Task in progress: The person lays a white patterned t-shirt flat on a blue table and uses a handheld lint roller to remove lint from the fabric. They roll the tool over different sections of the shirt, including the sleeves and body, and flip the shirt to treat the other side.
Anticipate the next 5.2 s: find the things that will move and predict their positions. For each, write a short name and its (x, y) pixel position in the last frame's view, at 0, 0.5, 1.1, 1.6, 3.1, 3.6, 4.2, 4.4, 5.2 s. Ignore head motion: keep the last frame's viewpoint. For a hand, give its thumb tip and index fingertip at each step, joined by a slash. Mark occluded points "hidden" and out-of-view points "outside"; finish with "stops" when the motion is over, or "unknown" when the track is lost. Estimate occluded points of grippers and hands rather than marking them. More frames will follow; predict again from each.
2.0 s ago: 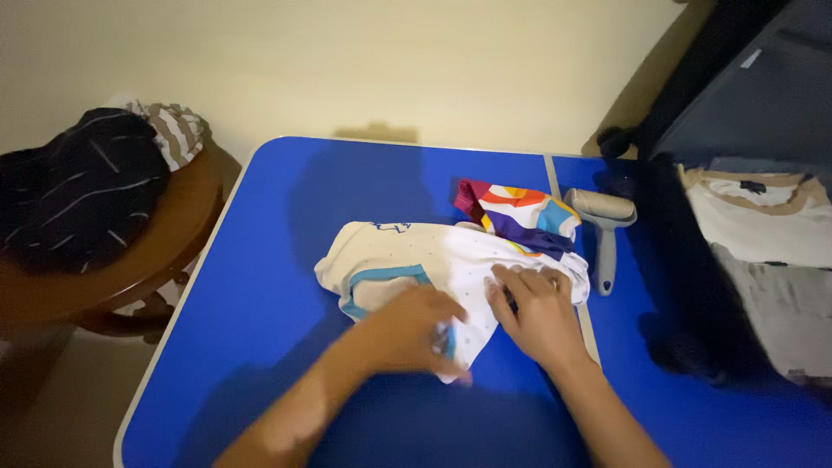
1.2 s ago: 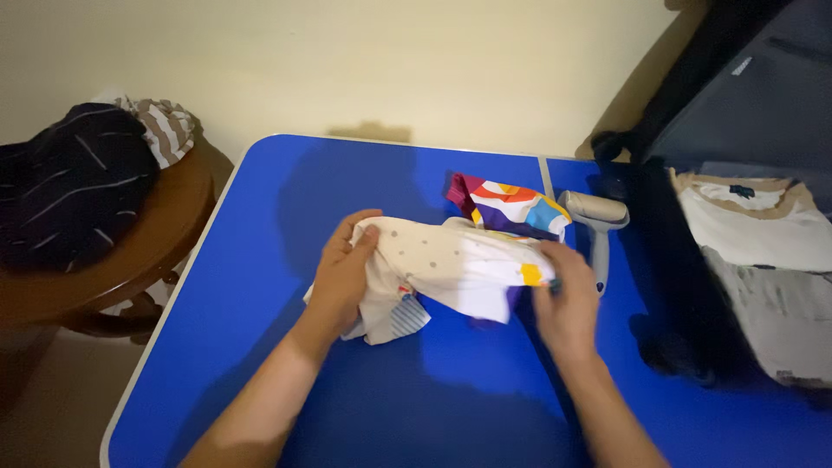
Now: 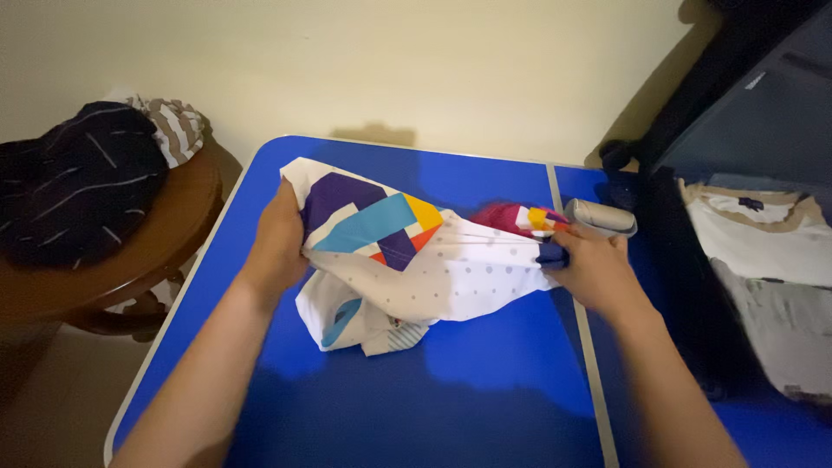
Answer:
white patterned t-shirt: (422, 260) (428, 267) (491, 257) (470, 272) (422, 297) (469, 242) (457, 229) (457, 199) (443, 207)
left hand: (291, 168)/(337, 170) (344, 205)/(343, 228) (393, 309)/(400, 267) (418, 241)/(419, 210) (431, 232)/(437, 225) (326, 221)/(321, 202) (238, 164)/(242, 185) (238, 136)/(248, 130) (343, 149)/(300, 110)
right hand: (545, 275)/(551, 237) (552, 285)/(550, 227) (633, 182)/(636, 174) (463, 285)/(470, 207) (432, 285)/(446, 204) (628, 173)/(638, 131) (664, 142)/(651, 141) (641, 129)/(678, 93) (511, 162)/(520, 161)

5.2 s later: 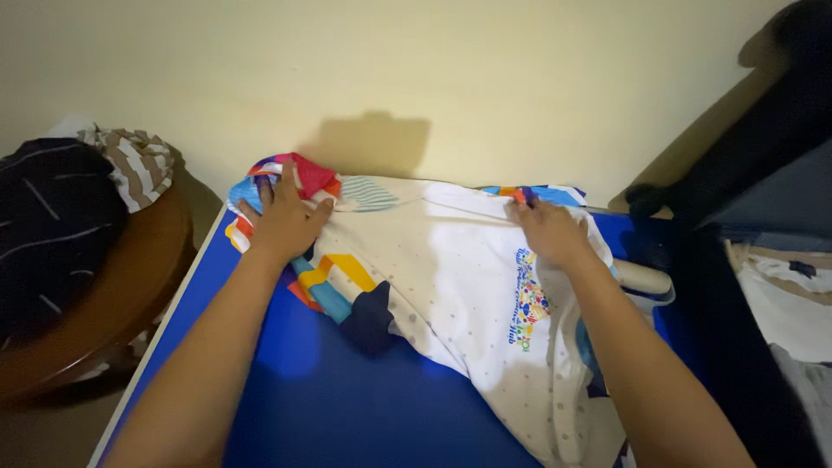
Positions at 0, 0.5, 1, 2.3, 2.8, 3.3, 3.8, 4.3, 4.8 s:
white patterned t-shirt: (449, 266) (444, 263) (441, 258) (438, 251) (451, 253) (448, 272) (452, 304) (438, 301) (434, 306)
left hand: (333, 204)/(285, 160) (337, 199)/(319, 175) (331, 188)/(318, 161) (309, 232)/(280, 210) (278, 193)/(252, 181) (259, 215)/(275, 209) (237, 242)/(250, 236) (208, 309)/(199, 318) (174, 271)/(157, 241)
right hand: (524, 214)/(534, 209) (529, 195)/(545, 196) (516, 207)/(530, 191) (510, 252)/(525, 215) (575, 319)/(597, 294) (649, 283)/(634, 274) (615, 335)/(598, 343) (614, 381)/(608, 388) (668, 368)/(662, 374)

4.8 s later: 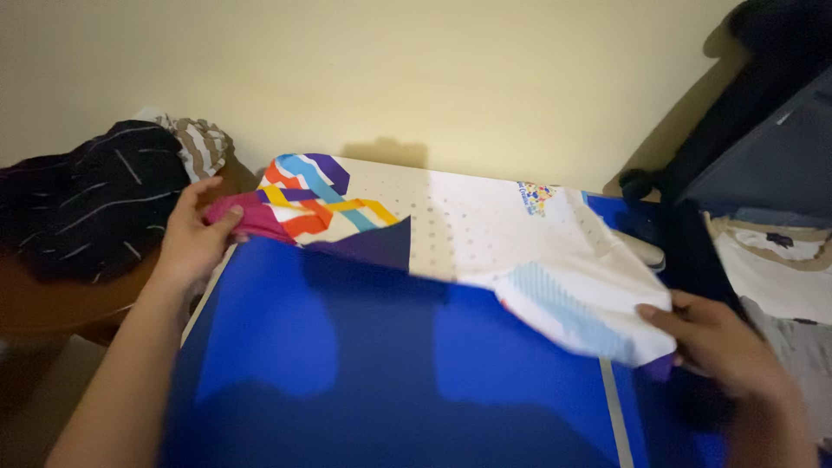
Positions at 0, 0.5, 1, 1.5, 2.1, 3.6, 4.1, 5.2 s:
white patterned t-shirt: (449, 234) (459, 236) (452, 223) (452, 223) (452, 223) (448, 212) (461, 237) (483, 249)
grey lint roller: (643, 259) (643, 259) (663, 271) (486, 211) (469, 228) stops
left hand: (238, 215)/(225, 191) (308, 252)/(300, 209) (489, 293)/(480, 251) (429, 253)/(438, 241) (361, 241)/(335, 205) (369, 188)/(364, 168) (558, 383)/(561, 343) (569, 343)/(567, 315)
right hand: (644, 314)/(642, 324) (627, 333)/(637, 344) (643, 290)/(662, 303) (478, 233)/(490, 242) (529, 227)/(541, 210) (566, 183)/(570, 173) (606, 322)/(628, 308) (615, 321)/(625, 286)

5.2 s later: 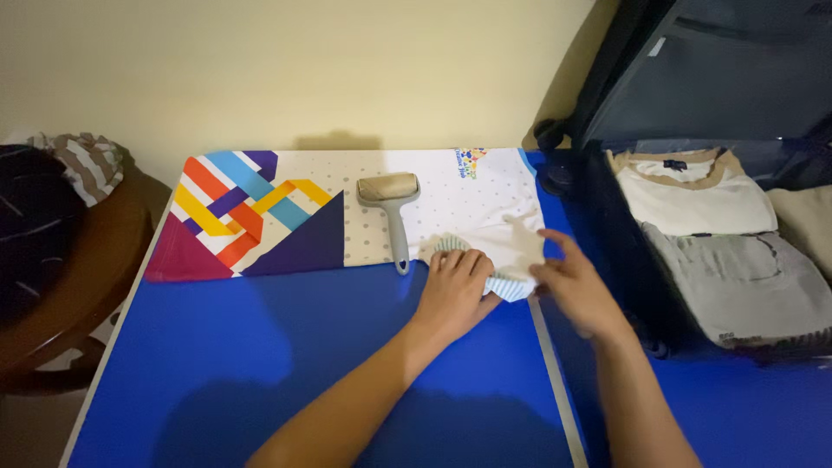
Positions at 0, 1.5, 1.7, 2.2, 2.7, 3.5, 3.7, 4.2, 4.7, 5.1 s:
white patterned t-shirt: (377, 221) (360, 219) (365, 205) stops
grey lint roller: (391, 207) (391, 207) (391, 207) (425, 220) (525, 254) (506, 203) (527, 239) (528, 305) (522, 289) (518, 264)
left hand: (494, 296)/(487, 270) (322, 288)/(297, 255) (302, 268)/(277, 235) (314, 280)/(311, 251) (414, 258)/(402, 223) (441, 273)/(432, 237) (446, 282)/(440, 244) (445, 277)/(438, 243) (431, 278)/(434, 241) (428, 279)/(434, 245)
right hand: (531, 266)/(536, 232) (450, 289)/(468, 251) (400, 249)/(422, 223) (432, 260)/(447, 232) (535, 299)/(546, 258) (512, 245)/(524, 208) (539, 270)/(547, 231) (540, 346)/(542, 303) (529, 330)/(529, 287) (521, 302)/(525, 275)

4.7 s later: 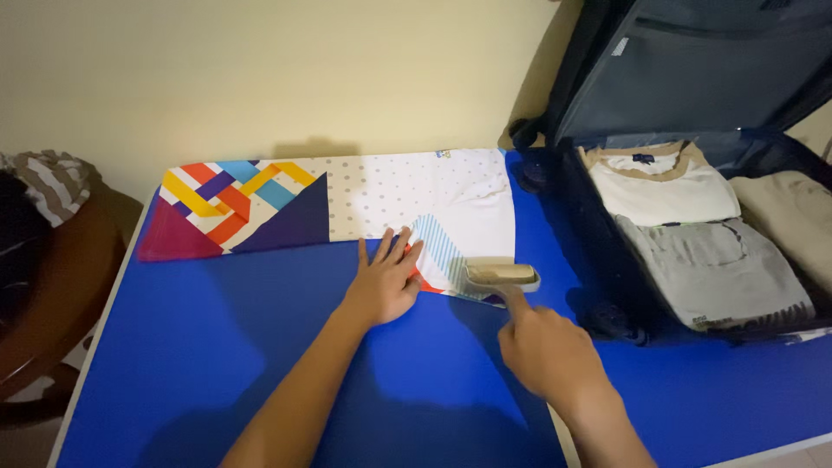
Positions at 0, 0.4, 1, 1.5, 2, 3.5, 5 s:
grey lint roller: (504, 286) (499, 262) (496, 232) (496, 213) (495, 206) (503, 264) (471, 279)
right hand: (512, 326)/(510, 284) (503, 299)/(506, 272) (500, 265)/(507, 253) (499, 244)/(509, 222) (496, 238)/(506, 202) (503, 292)/(510, 283) (474, 307)/(484, 311)

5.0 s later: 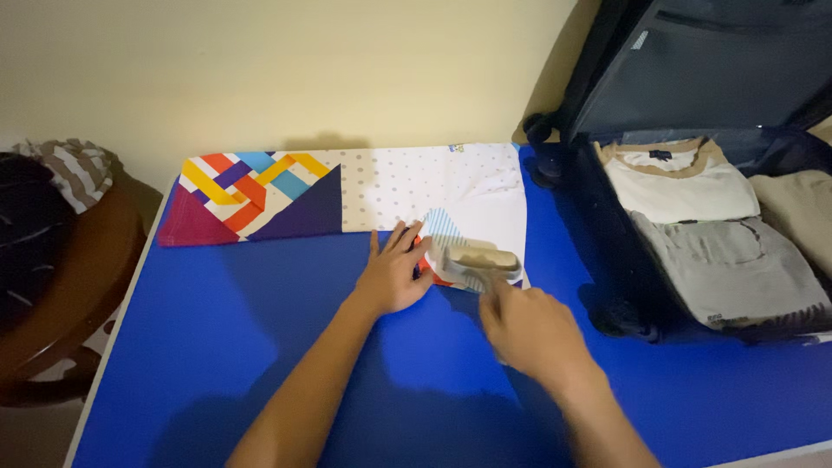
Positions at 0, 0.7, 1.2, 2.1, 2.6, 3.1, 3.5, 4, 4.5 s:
grey lint roller: (485, 270) (479, 284) (480, 279) (473, 230) (472, 218) (471, 224) (476, 240) (475, 247) (478, 275)
left hand: (429, 274)/(427, 241) (423, 264)/(419, 231) stops
right hand: (487, 299)/(496, 303) (476, 314)/(490, 312) (477, 306)/(486, 296) (473, 262)/(478, 232) (470, 249)/(477, 219) (471, 254)/(474, 227) (474, 265)/(484, 262) (474, 274)/(485, 276) (478, 300)/(491, 304)

